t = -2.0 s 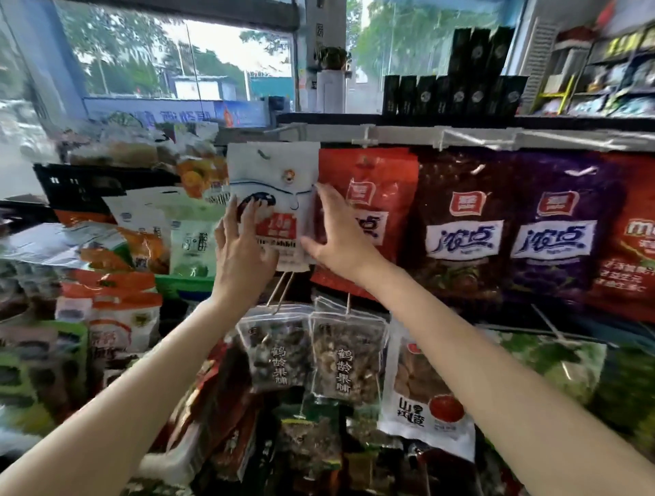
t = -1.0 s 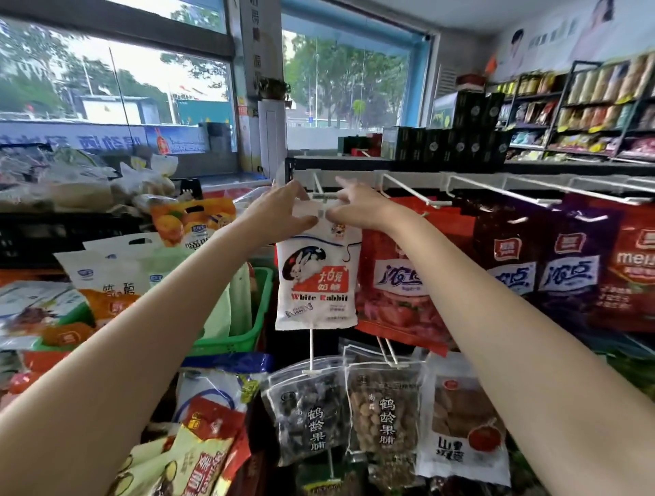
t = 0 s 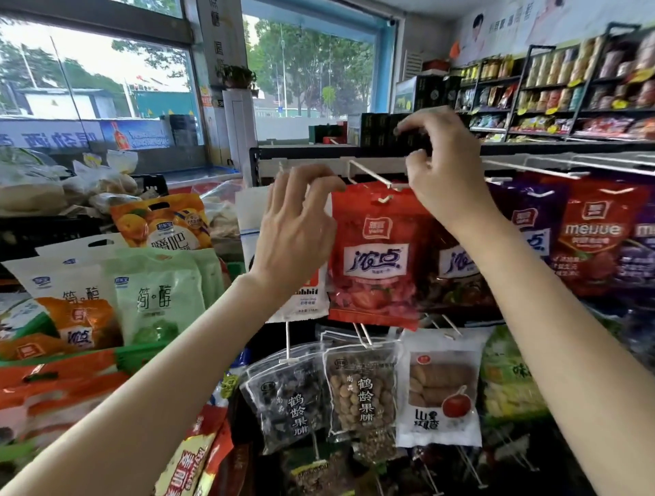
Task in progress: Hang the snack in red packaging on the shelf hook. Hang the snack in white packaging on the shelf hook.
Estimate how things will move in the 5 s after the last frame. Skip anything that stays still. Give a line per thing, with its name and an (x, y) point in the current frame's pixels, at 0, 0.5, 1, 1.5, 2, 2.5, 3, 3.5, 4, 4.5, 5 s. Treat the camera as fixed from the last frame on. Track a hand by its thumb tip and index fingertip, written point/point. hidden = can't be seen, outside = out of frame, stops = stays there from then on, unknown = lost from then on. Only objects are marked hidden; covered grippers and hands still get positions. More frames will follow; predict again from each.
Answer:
left hand: (320, 207)/(339, 181) (349, 209)/(339, 191) (348, 203)/(345, 189) (351, 295)/(334, 265) (435, 245)/(440, 206) (443, 203)/(427, 186) (440, 214)/(434, 195) (466, 235)/(444, 204) (457, 228)/(435, 192) (456, 228)/(434, 194) (460, 268)/(426, 254)
right hand: (419, 145)/(401, 119) (378, 206)/(373, 204) (388, 208)/(381, 208) (414, 256)/(415, 209) (535, 198)/(544, 153) (451, 209)/(443, 199) (469, 209)/(461, 200) (470, 183)/(449, 180) (443, 192)/(447, 200) (459, 186)/(461, 198) (502, 247)/(513, 217)

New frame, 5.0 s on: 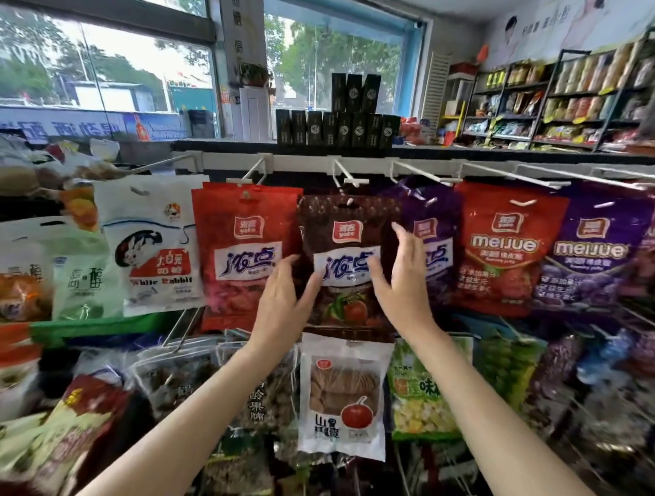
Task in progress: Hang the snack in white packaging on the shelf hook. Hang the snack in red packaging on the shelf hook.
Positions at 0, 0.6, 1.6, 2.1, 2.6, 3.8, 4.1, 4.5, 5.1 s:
dark maroon candy bag: (348, 263) (346, 260) (333, 261) stops
purple grape candy bag with white label: (430, 251) (430, 251) (419, 256) (413, 255) (417, 262) (413, 264) (412, 262) (419, 261) (419, 259)
left hand: (320, 271)/(301, 255) (312, 283)/(308, 302) (392, 232)/(394, 194) (365, 205)/(371, 194) (414, 204)/(413, 204) (398, 204)/(383, 186) (377, 196)/(377, 186) (378, 207)/(382, 184) (361, 330)/(368, 283)
right hand: (372, 253)/(391, 222) (358, 301)/(375, 240) (446, 212)/(443, 182) (442, 206)/(435, 205) (440, 202)/(441, 212) (450, 192)/(448, 211) (448, 202)/(443, 205) (455, 206)/(459, 186) (435, 309)/(473, 241)

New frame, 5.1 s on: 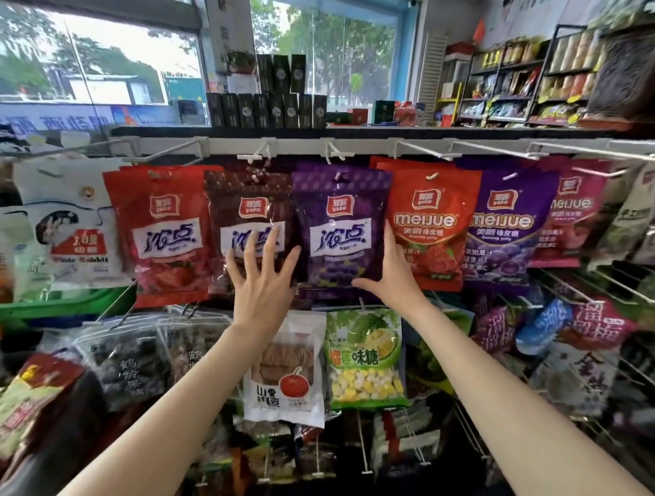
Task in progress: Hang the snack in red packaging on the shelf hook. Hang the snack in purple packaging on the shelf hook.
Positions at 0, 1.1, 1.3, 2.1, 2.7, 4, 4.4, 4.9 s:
purple grape candy bag with white label: (340, 234) (321, 237) stops
orange-red Meijue gummy bag: (427, 228) (413, 225) (417, 226) (418, 233) (430, 236) (422, 233) stops
left hand: (281, 301)/(287, 257) (380, 173)/(376, 170) (381, 177)/(387, 173) (400, 178)/(394, 170) (384, 178)/(376, 162) (419, 233)/(409, 227) (485, 180)/(476, 149) (485, 173)/(479, 163)
right hand: (347, 280)/(384, 215) (419, 179)/(412, 176) (428, 171)/(419, 174) (418, 167)/(415, 173) (455, 161)/(442, 158) (509, 212)/(506, 195) (502, 177)/(499, 163) (518, 151)/(510, 154)

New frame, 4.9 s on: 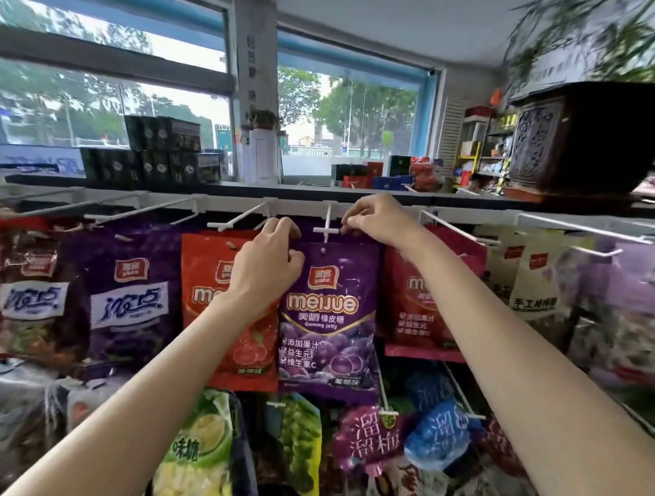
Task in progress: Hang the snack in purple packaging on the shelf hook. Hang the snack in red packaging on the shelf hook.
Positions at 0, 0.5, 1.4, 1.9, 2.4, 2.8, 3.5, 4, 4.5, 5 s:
deep pink Meijue gummy bag: (430, 297) (430, 297) (430, 297) (430, 297) (430, 297) (430, 297) (430, 297) (432, 289) (451, 313) (450, 316)
left hand: (296, 245)/(296, 232) (304, 247)/(305, 236) (280, 245)/(278, 240) (273, 248)/(283, 239) (271, 350)/(277, 322) (267, 347)/(269, 327) (417, 257)/(414, 220) (409, 244)/(408, 226) (422, 247)/(423, 239) (411, 293)/(394, 265)
right hand: (349, 221)/(339, 224) (337, 238)/(338, 241) (340, 227)/(351, 219) (353, 273)/(360, 263) (338, 354)/(351, 328) (337, 369)/(342, 339) (467, 247)/(466, 219) (434, 236)/(435, 244) (466, 243)/(453, 248) (470, 298)/(484, 263)

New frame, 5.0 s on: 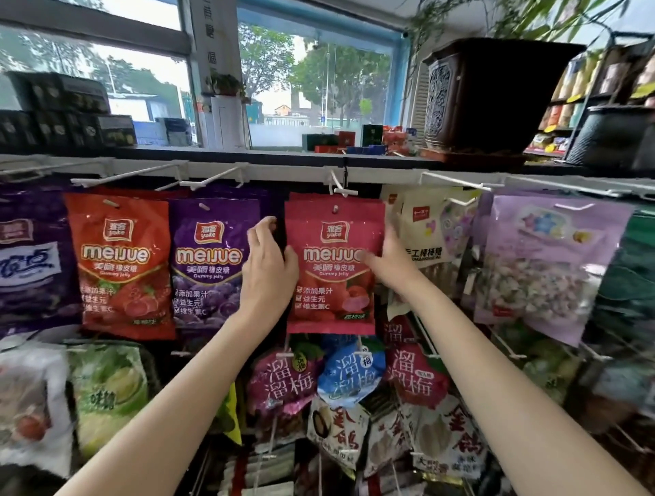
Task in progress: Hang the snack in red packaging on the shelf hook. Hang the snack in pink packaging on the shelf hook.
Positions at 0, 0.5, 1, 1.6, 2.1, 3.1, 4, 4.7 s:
left hand: (289, 245)/(276, 219) (312, 282)/(300, 275) (305, 291)/(296, 302) (290, 306)/(297, 315) (270, 309)/(261, 327) (161, 239)/(153, 215) (297, 258)/(308, 230) (424, 217)/(413, 191)
right hand: (351, 248)/(370, 217) (351, 289)/(368, 254) (358, 298)/(368, 277) (364, 333)/(372, 323) (332, 323)/(352, 326) (266, 269)/(264, 264) (338, 227)/(342, 235) (440, 186)/(444, 182)

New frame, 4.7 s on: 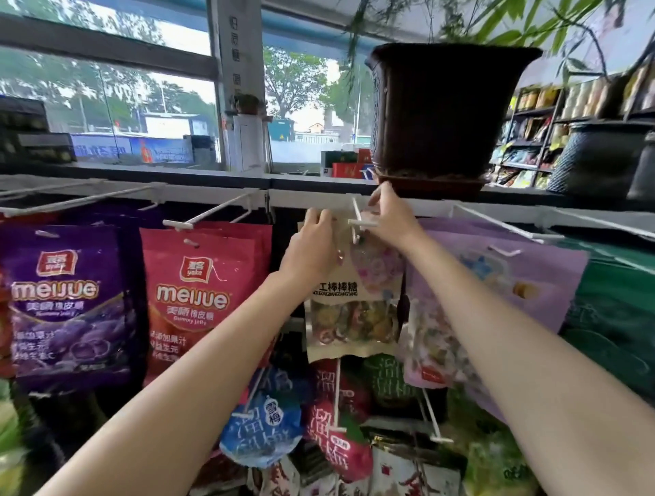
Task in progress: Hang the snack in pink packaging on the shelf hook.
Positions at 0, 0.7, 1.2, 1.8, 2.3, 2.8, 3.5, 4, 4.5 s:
cream lollipop bag: (353, 286) (351, 299) (347, 320) (351, 319) (348, 311) stops
pale pink star candy bag: (486, 312) (486, 312) (486, 312) (486, 312) (463, 310) (441, 315) (446, 323) (459, 331) (444, 316)
left hand: (337, 250)/(328, 220) (329, 225)/(324, 224) (314, 240)/(314, 218) (327, 296)/(339, 264) (451, 268)/(466, 215) (451, 248)/(443, 237) (461, 252)/(454, 239) (464, 290)/(450, 248) (447, 379)/(415, 354)
right hand: (358, 214)/(364, 210) (355, 236)/(368, 239) (368, 249)/(368, 236) (429, 286)/(421, 242) (540, 262)/(530, 233) (486, 224)/(480, 229) (505, 231)/(489, 240) (570, 245)/(552, 225) (542, 354)/(560, 328)

